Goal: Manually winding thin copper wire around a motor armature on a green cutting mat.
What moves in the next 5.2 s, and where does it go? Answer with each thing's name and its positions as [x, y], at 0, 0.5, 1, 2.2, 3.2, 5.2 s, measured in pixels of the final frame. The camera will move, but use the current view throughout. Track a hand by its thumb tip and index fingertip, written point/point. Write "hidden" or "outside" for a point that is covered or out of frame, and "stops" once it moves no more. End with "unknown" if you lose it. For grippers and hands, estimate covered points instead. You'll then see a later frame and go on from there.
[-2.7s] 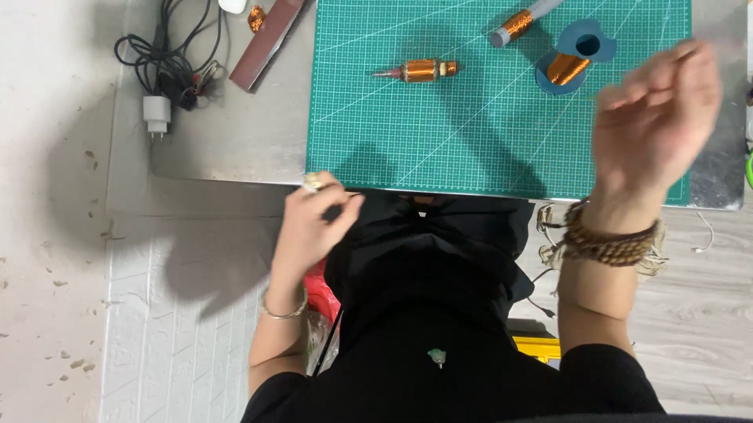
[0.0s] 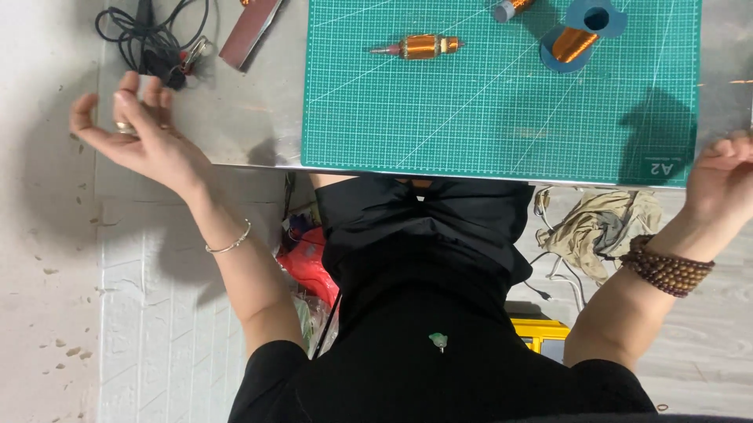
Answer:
thin copper wire strand: hidden [435, 102] [489, 193] [399, 172] hidden [393, 113]
left hand: [121, 92]/[97, 97] [104, 91]/[103, 84] [268, 77]/[272, 79] [389, 133]/[391, 127] unknown
right hand: outside [718, 126]/[707, 129] [664, 161]/[659, 171] [404, 131]/[408, 131] unknown

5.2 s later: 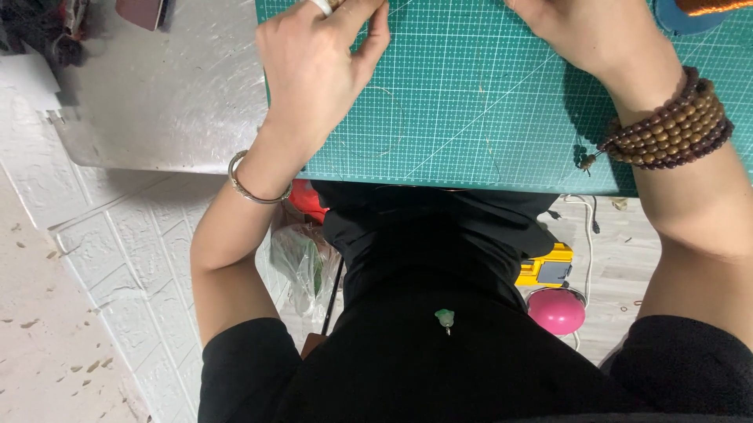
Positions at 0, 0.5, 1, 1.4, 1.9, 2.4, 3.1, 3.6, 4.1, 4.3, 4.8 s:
thin copper wire strand: [400, 118] [393, 120] hidden hidden hidden [392, 94] hidden hidden hidden hidden hidden
left hand: [376, 0]/[378, 6] [375, 5]/[374, 12] [380, 9]/[377, 18] [385, 5]/[380, 14] [384, 9]/[380, 21] [376, 8]/[376, 16] outside [394, 0]/outside outside outside [381, 7]/outside

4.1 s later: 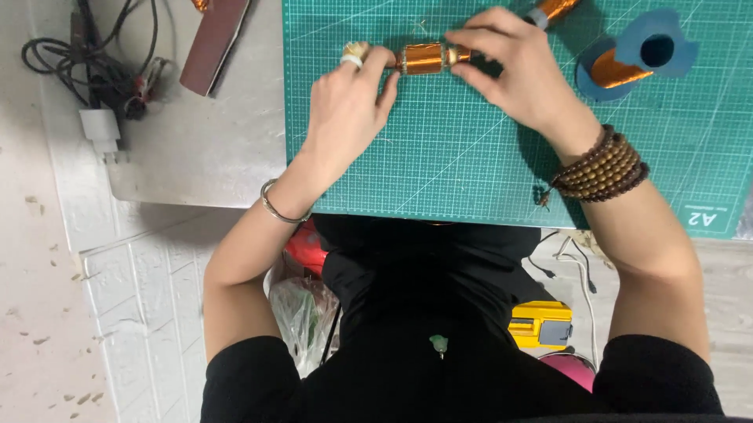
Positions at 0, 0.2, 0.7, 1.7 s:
copper-wound motor armature: [422, 59] [422, 59] [426, 60] [427, 78]
left hand: [391, 72]/[388, 66] [390, 71]/[386, 71] [381, 77]/[386, 68] [264, 127]/[268, 111]
right hand: [451, 66]/[448, 36] [453, 63]/[459, 43] [466, 37]/[475, 45] unknown

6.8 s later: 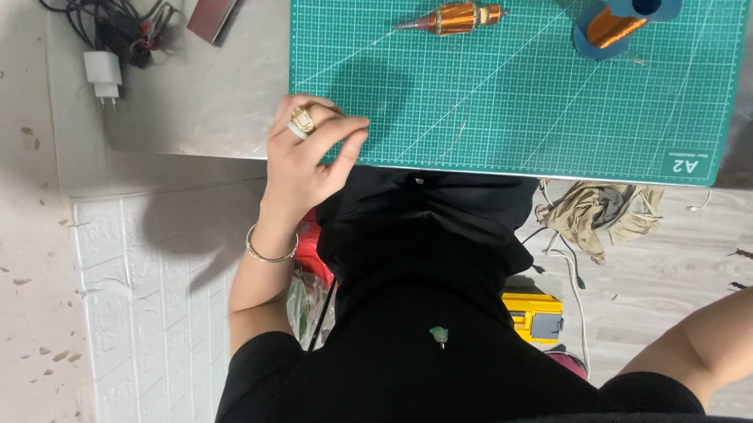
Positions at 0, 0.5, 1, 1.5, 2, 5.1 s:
thin copper wire strand: [456, 136] [393, 112] [408, 83] hidden hidden [408, 46]
left hand: [364, 128]/[368, 127] [360, 136]/[364, 136] [356, 108]/[364, 96] [370, 110]/[374, 95] [398, 113]/[398, 86] [367, 69]/[387, 56]

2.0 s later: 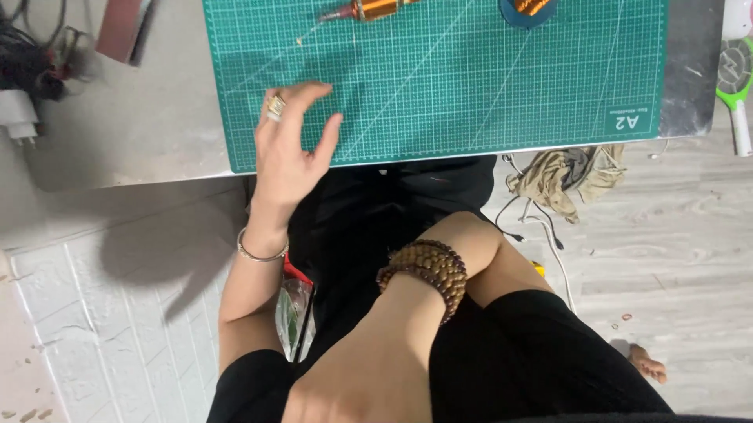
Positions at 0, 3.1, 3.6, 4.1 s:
thin copper wire strand: hidden [330, 42] [329, 52] [309, 59]
left hand: [337, 112]/[331, 85] [293, 72]/[310, 56] [294, 77]/[306, 63] [281, 73]/[295, 59]

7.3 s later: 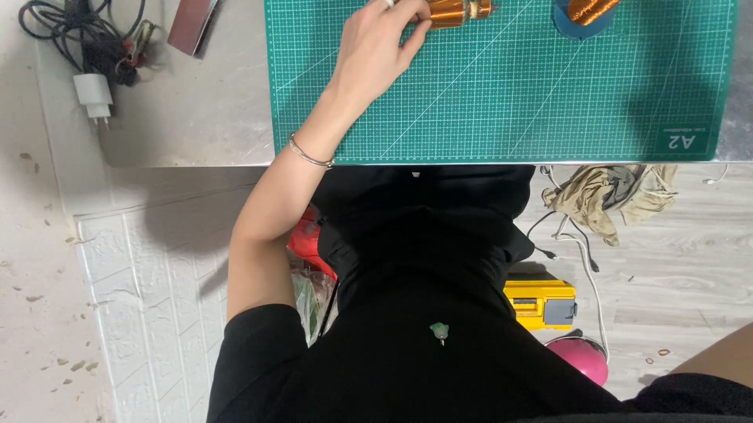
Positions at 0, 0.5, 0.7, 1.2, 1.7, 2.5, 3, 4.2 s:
copper-wound motor armature: [445, 12] [444, 14] [444, 15] [444, 8] [439, 5] [410, 0] [417, 12] [431, 44]
thin copper wire strand: hidden hidden hidden hidden hidden [492, 26] hidden [519, 26]

